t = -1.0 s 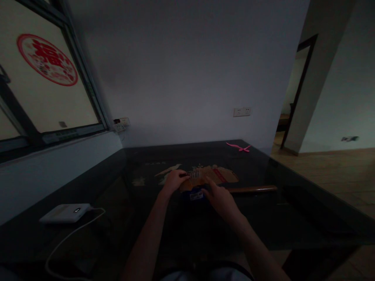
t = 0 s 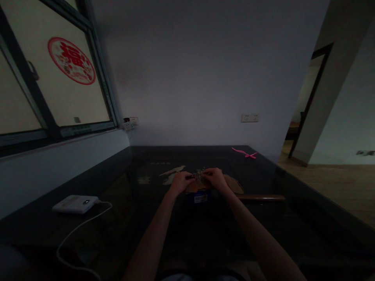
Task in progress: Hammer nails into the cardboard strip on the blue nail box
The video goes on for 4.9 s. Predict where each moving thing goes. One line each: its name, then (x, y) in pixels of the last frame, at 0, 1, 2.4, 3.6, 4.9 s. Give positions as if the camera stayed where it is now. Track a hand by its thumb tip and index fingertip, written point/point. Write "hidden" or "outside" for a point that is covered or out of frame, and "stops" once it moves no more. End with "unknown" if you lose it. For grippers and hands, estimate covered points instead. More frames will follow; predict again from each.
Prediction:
small metal nail: hidden (192, 177) (156, 199) hidden hidden
left hand: (195, 180)/(194, 180) (192, 176)/(192, 178) (155, 194)/(156, 194) (153, 192)/(155, 191) (196, 180)/(196, 180)
right hand: (203, 175)/(203, 177) (193, 182)/(195, 185) (162, 203)/(162, 202) (158, 211)/(153, 206) (200, 178)/(200, 179)

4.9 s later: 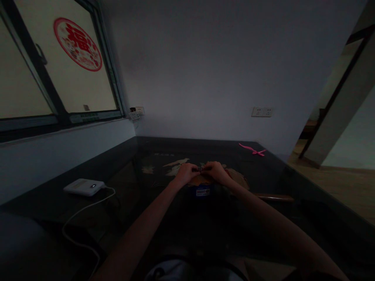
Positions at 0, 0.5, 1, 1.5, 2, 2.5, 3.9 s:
left hand: (199, 173)/(199, 173) (199, 174)/(199, 173) (198, 168)/(197, 170) (153, 177)/(154, 176) (155, 182)/(156, 181) stops
right hand: (203, 172)/(203, 172) (203, 166)/(204, 168) (202, 172)/(203, 175) (202, 171)/(203, 174) (183, 180)/(185, 184) (163, 183)/(161, 184) (157, 188)/(156, 187)

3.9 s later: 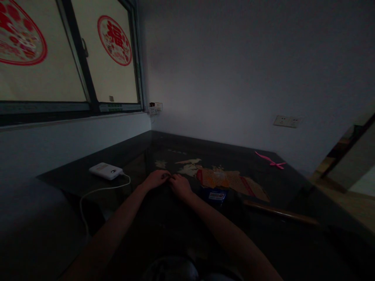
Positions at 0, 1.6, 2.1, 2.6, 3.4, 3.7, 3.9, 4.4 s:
brown cardboard strip with red stripes: (230, 182) (232, 182) (185, 152) (169, 152) (169, 152) (169, 152) (169, 151) (172, 152)
blue nail box: (216, 196) (217, 194) (179, 165) (163, 165) stops
wooden-handled hammer: (272, 212) hidden (253, 211) (213, 195) (191, 163) stops
left hand: (167, 178)/(171, 176) (222, 197)/(229, 175) (187, 163)/(186, 147) (171, 163)/(169, 147) (171, 164)/(169, 147) (171, 163)/(170, 147) (171, 163)/(170, 148) (174, 164)/(173, 148)

